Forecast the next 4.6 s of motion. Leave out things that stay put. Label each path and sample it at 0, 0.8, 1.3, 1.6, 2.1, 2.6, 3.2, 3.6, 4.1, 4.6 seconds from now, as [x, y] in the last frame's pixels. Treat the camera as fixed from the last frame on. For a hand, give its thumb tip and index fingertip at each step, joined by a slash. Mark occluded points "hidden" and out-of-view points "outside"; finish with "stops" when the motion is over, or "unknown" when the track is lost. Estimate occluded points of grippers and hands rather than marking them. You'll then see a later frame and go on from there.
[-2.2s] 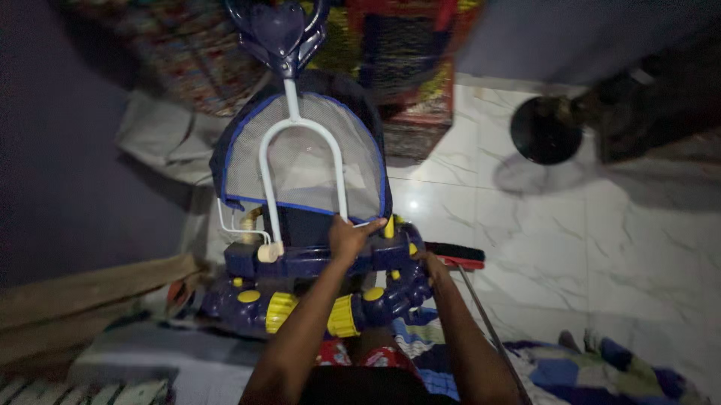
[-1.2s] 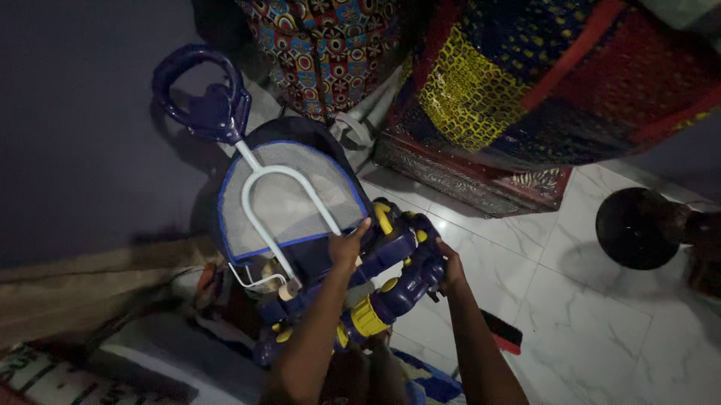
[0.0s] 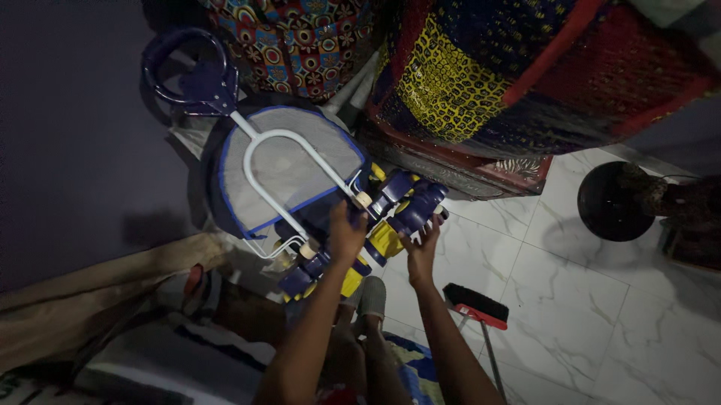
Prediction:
navy and yellow child's stroller tricycle: [315, 214] [355, 284] stops
red and black broom: [492, 360] [492, 360] [492, 360] [492, 360] [492, 360] outside outside outside outside outside
left hand: [364, 213]/[342, 200] [573, 356]/[579, 337] outside outside outside outside outside outside outside outside
right hand: [401, 234]/[432, 214] [600, 370]/[557, 329] outside outside outside outside outside outside outside outside

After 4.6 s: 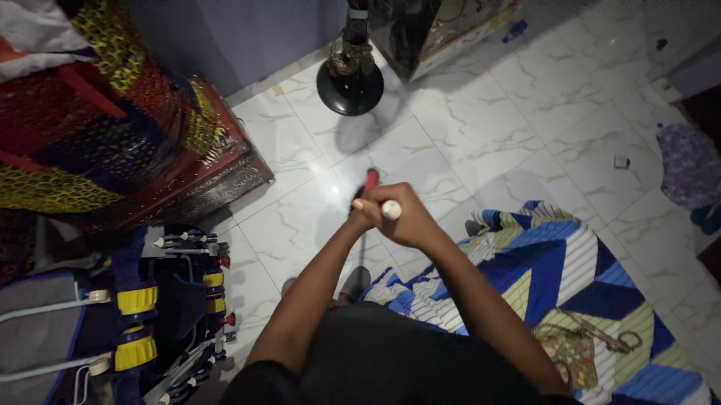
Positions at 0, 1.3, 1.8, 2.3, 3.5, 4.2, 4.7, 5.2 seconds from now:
red and black broom: [370, 205] [304, 54] outside outside outside [258, 0] outside [240, 30]
left hand: [402, 204]/[399, 199] [345, 76]/[330, 88] [274, 25]/[261, 32] [267, 36]/[256, 36] [283, 11]/[280, 22] [301, 41]/[292, 45] [283, 24]/[280, 25] [274, 66]/[263, 69]
right hand: [355, 205]/[373, 215] [284, 2]/[304, 29] outside outside outside outside outside outside/[244, 14]

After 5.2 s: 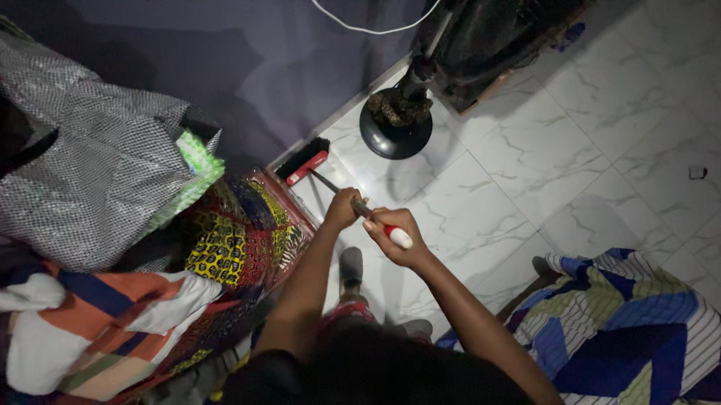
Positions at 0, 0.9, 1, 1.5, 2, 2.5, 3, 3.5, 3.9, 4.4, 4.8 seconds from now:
red and black broom: [349, 201] [523, 321] [495, 323] [544, 337] [577, 363] [579, 302] [541, 227] [551, 170] [630, 141] [634, 114] [657, 111]
left hand: [367, 200]/[356, 204] [515, 286]/[500, 294] [482, 294]/[473, 295] [547, 311]/[539, 303] [566, 330]/[544, 335] [569, 285]/[562, 282] [530, 226]/[517, 232] [542, 190]/[544, 181] [610, 161]/[619, 144] [621, 137]/[607, 144] [626, 155]/[621, 147]
right hand: [365, 221]/[385, 235] outside [601, 398]/[618, 402] [604, 400]/[633, 401] outside [634, 354]/[654, 373] [706, 225]/[689, 260] [575, 146]/[586, 169] [708, 74]/[696, 111] outside/[720, 84] outside

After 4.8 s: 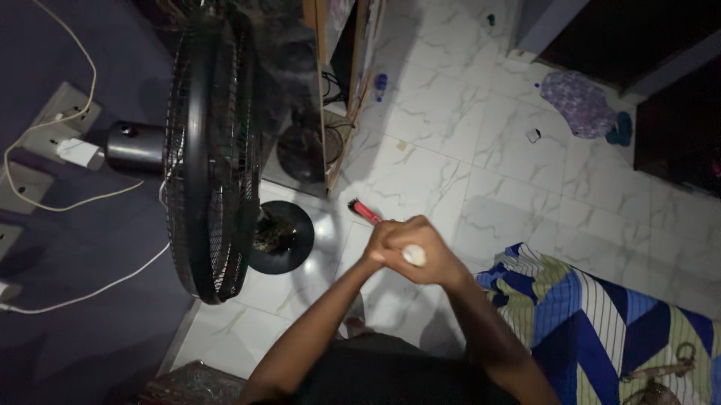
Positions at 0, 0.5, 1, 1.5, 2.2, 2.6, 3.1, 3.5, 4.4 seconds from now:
red and black broom: [385, 236] [374, 251] [403, 322] [445, 387] [463, 367] [466, 353] [526, 334] [521, 360] [591, 313]
left hand: [411, 250]/[405, 241] [379, 273]/[376, 235] [420, 382]/[389, 382] outside outside outside outside outside/[660, 404] outside
right hand: [376, 257]/[406, 261] [371, 241]/[373, 255] [367, 326]/[372, 314] [438, 401]/[447, 382] [478, 386]/[490, 372] [497, 346]/[502, 338] [596, 355]/[583, 326] [574, 343]/[577, 338] [679, 318]/[690, 309]

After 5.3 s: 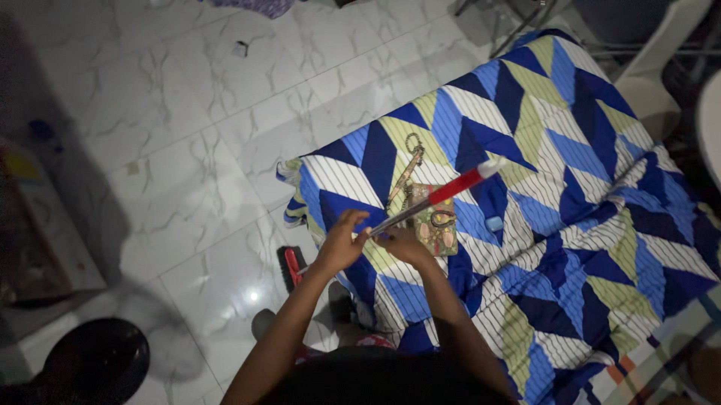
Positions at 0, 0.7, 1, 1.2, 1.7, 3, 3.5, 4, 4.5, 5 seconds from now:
red and black broom: [377, 230] [258, 293] stops
black pedestal fan: [79, 371] [79, 371] [79, 371] [79, 371] [79, 371] [79, 371] [79, 371] outside outside outside
left hand: [368, 230]/[366, 214] [183, 351]/[179, 340] outside outside outside outside outside outside outside outside
right hand: [376, 239]/[379, 236] [217, 342]/[228, 337] outside outside outside outside outside outside outside outside

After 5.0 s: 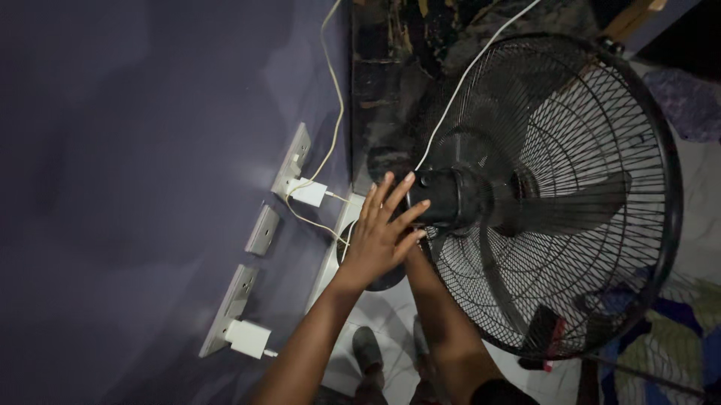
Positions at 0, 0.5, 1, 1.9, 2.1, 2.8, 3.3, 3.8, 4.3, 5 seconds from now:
black pedestal fan: [451, 205] [487, 228] [501, 259] [407, 346] [402, 355] [396, 343] [382, 324] stops
left hand: [423, 234]/[427, 200] [470, 269]/[473, 227] [503, 323]/[509, 288] outside outside outside outside outside outside outside
right hand: [416, 203]/[401, 185] [432, 213]/[423, 198] [434, 252]/[418, 247] [359, 342]/[337, 348] [353, 349]/[337, 356] [361, 393]/[354, 364] outside outside outside outside

